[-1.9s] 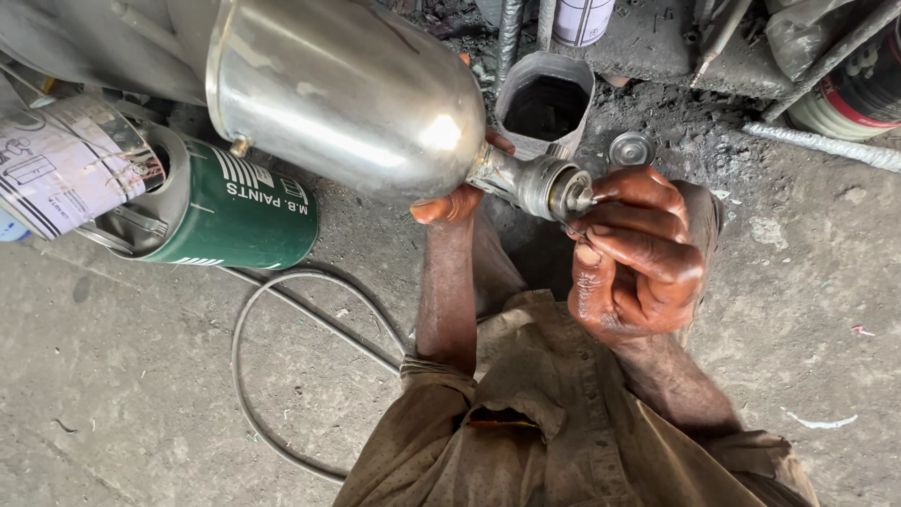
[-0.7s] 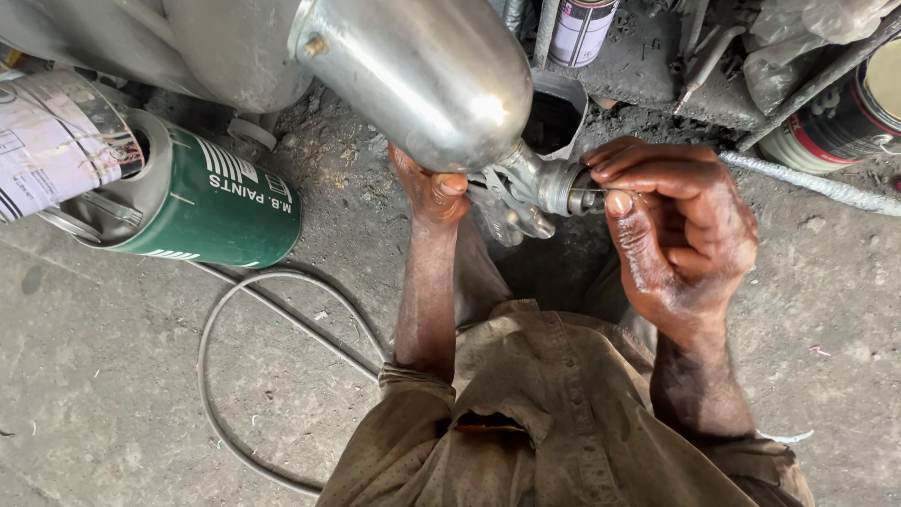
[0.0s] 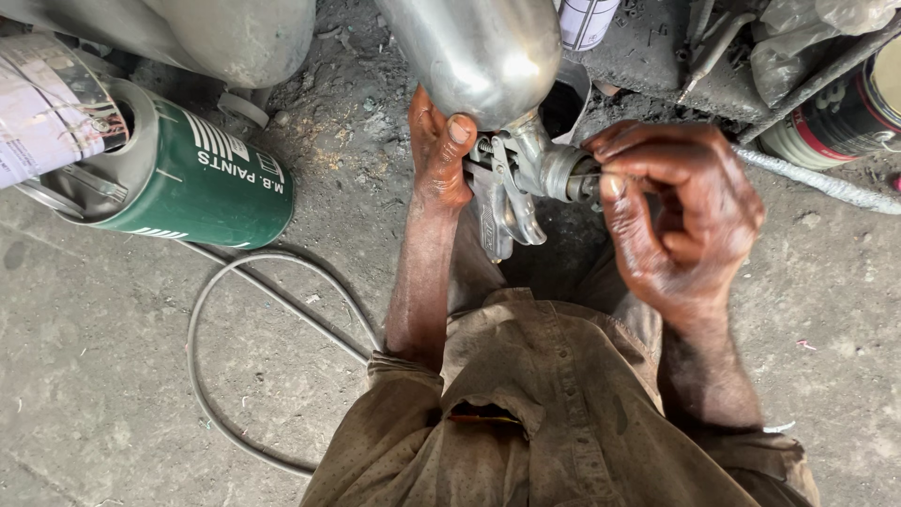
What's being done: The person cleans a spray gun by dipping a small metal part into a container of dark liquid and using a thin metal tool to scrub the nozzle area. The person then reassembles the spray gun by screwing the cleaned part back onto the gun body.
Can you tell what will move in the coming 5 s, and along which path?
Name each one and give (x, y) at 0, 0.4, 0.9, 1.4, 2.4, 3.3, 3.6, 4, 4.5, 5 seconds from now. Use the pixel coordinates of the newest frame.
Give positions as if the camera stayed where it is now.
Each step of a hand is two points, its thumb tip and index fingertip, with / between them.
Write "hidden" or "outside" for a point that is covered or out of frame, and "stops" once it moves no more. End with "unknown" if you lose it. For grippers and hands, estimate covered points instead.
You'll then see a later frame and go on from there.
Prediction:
metal spray gun with paint cup: (493, 92) (490, 89) (488, 86) (466, 91) (425, 121) (436, 112) (441, 108) (449, 100) (455, 86) (465, 82)
thin metal cleaning needle: (588, 175) (591, 172) (584, 167) (570, 178) (559, 212) (564, 175) (561, 182) (585, 173) (558, 149) (577, 132)
left hand: (470, 129)/(451, 59) (467, 126)/(448, 59) (470, 128)/(438, 51) (449, 137)/(415, 63) (384, 170)/(436, 97) (383, 139)/(422, 91) (386, 136)/(422, 82) (405, 139)/(435, 79) (395, 108)/(440, 58) (399, 96)/(449, 53)
right hand: (603, 166)/(619, 154) (606, 176)/(618, 166) (594, 170)/(607, 162) (586, 180)/(597, 175) (579, 225)/(597, 212) (583, 182)/(597, 172) (580, 178)/(592, 170) (598, 172)/(613, 165) (576, 149)/(585, 137) (589, 136)/(601, 131)

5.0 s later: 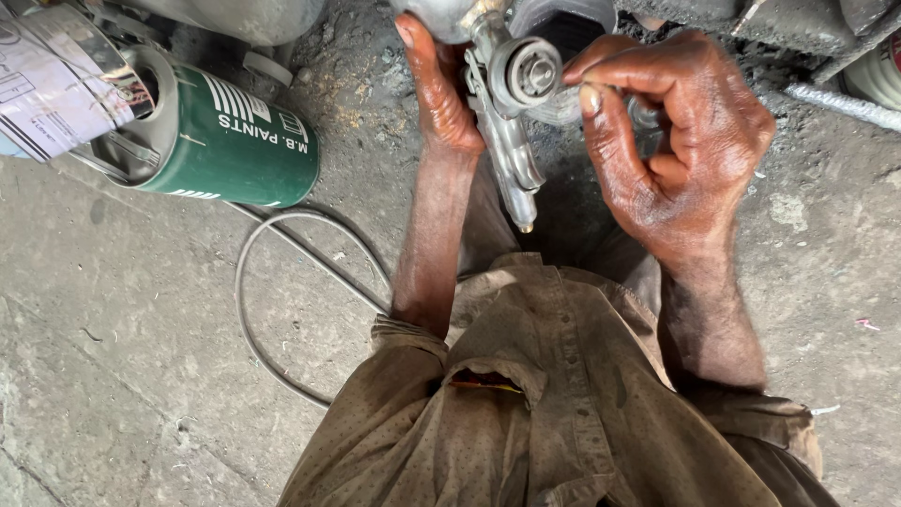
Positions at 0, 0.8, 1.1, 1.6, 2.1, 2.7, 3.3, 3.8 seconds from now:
metal spray gun with paint cup: (479, 25) (493, 33) (500, 35) (496, 30) (445, 29) (437, 53) (470, 63) (522, 46)
thin metal cleaning needle: (574, 85) (583, 83) (593, 78) (584, 84) (576, 114) (580, 138) (614, 152) hidden
left hand: (403, 48)/outside (419, 45)/outside (424, 43)/outside (421, 46)/(462, 0) (396, 82)/(405, 6) (405, 116)/(389, 13) (453, 142)/(415, 39) (480, 105)/(436, 2)
right hand: (589, 88)/(601, 82) (619, 91)/(621, 73) (608, 84)/(618, 74) (603, 84)/(615, 80) (590, 135)/(605, 107) (593, 155)/(597, 134) (637, 157)/(649, 141) (773, 167)/(763, 157)

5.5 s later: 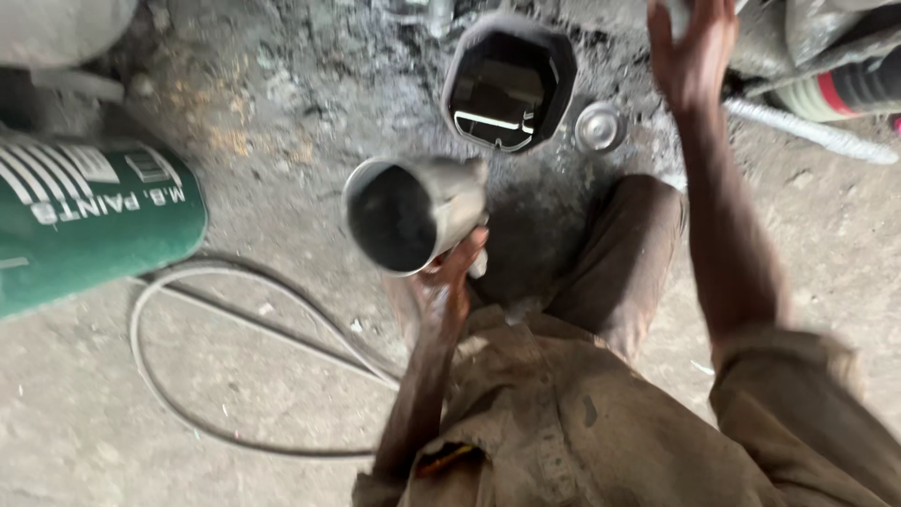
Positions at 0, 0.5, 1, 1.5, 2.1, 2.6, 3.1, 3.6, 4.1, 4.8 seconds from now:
metal spray gun with paint cup: (422, 211) (657, 137) (636, 65) (640, 88) (602, 72) (602, 71) (598, 89) (607, 85) (608, 66) (629, 51)
round brass air cap: hidden (470, 184) (470, 184) (477, 185) (438, 182) (475, 132) (482, 77) (477, 73) (471, 69) (514, 112)
left hand: (481, 237)/(449, 210) (660, 220)/(546, 148) (522, 176)/(493, 133) (505, 174)/(501, 147) (496, 134)/(475, 96) (516, 112)/(499, 63) (486, 62)/(487, 40) (518, 15)/outside (463, 51)/(465, 5) (520, 97)/(527, 32)

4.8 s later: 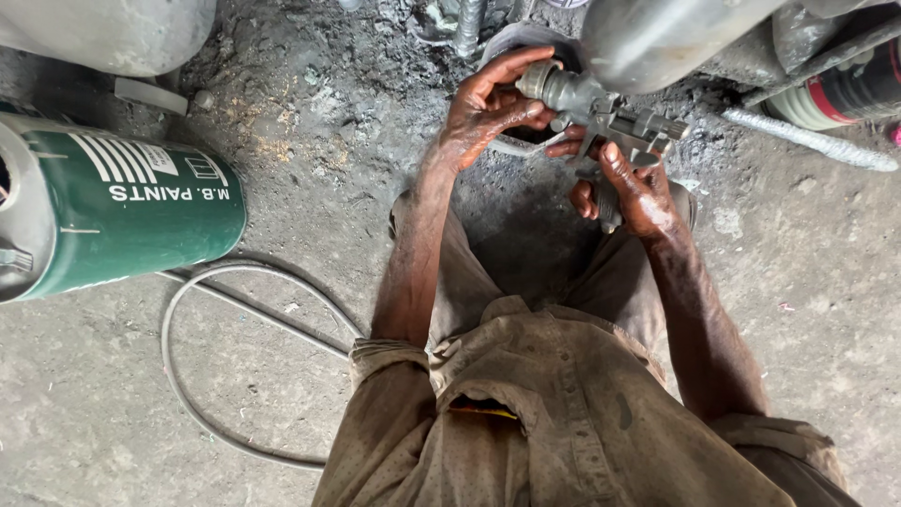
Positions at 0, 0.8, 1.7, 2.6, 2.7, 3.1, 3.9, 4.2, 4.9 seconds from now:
metal spray gun with paint cup: (633, 68) (675, 82) (690, 102) (689, 127) (686, 123) (693, 111) (682, 97) (698, 93) (626, 119)
round brass air cap: (536, 79) (558, 103) (565, 123) (563, 125) (562, 127) (569, 119) (573, 107) (581, 94) (544, 127)
left hand: (536, 113)/(542, 57) (550, 123)/(568, 75) (556, 164)/(573, 95) (563, 142)/(581, 97) (563, 154)/(580, 103) (549, 128)/(567, 68) (555, 113)/(565, 51) (549, 91)/(562, 51) (548, 121)/(573, 92)
right hand: (616, 140)/(573, 133) (634, 171)/(586, 150) (658, 196)/(583, 188) (640, 212)/(583, 205) (644, 210)/(581, 206) (651, 201)/(585, 197) (644, 186)/(596, 175) (644, 178)/(599, 170) (589, 189)/(569, 164)

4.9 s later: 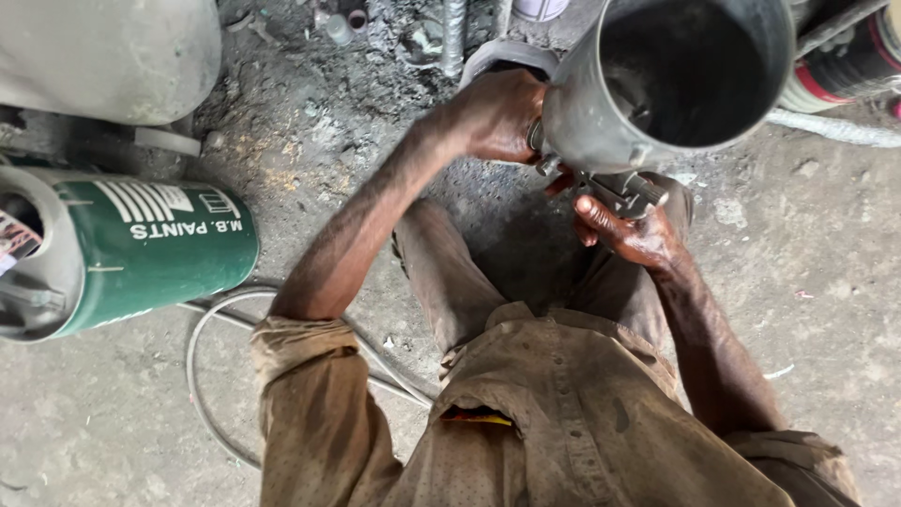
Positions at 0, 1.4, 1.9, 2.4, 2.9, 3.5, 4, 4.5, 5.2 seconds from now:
metal spray gun with paint cup: (612, 120) (643, 129) (644, 130) (625, 138) (625, 158) (617, 174) (634, 172) (669, 199) (637, 222)
round brass air cap: (538, 135) (562, 123) (560, 124) (568, 144) (549, 152) (549, 156) (564, 161) (578, 154) (561, 179)
left hand: (541, 129)/(562, 99) (550, 97)/(536, 132) (545, 127)/(549, 102) (561, 146)/(566, 132) (561, 122)/(559, 125) (546, 128)/(530, 160) (559, 148)/(570, 147) (560, 133)/(558, 152) (560, 150)/(542, 186)
right hand: (583, 191)/(563, 169) (601, 194)/(587, 159) (591, 199)/(576, 166) (582, 215)/(567, 186) (593, 217)/(579, 192) (587, 221)/(591, 222) (598, 221)/(587, 206) (615, 218)/(601, 189) (614, 234)/(600, 206)

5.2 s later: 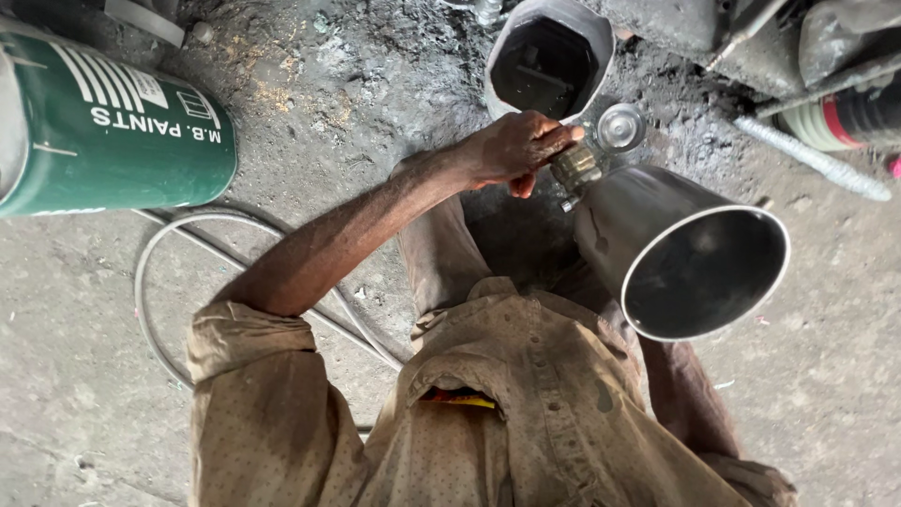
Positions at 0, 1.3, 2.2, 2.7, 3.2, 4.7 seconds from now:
metal spray gun with paint cup: (631, 223) (644, 243) (613, 252) (614, 238) (582, 220) (616, 208)
round brass air cap: (572, 163) (585, 167) (589, 170) (572, 162) hidden (557, 171)
left hand: (578, 132)/(551, 166) (572, 142)/(583, 158) (575, 147)/(587, 155) (554, 165)/(576, 137) (538, 198)/(550, 190) (544, 153)/(546, 170)
right hand: (607, 230)/(598, 199) (605, 226)/(598, 198) (599, 239)/(589, 210) (620, 259)/(610, 230) (605, 231)/(606, 206) (608, 216)/(593, 188)

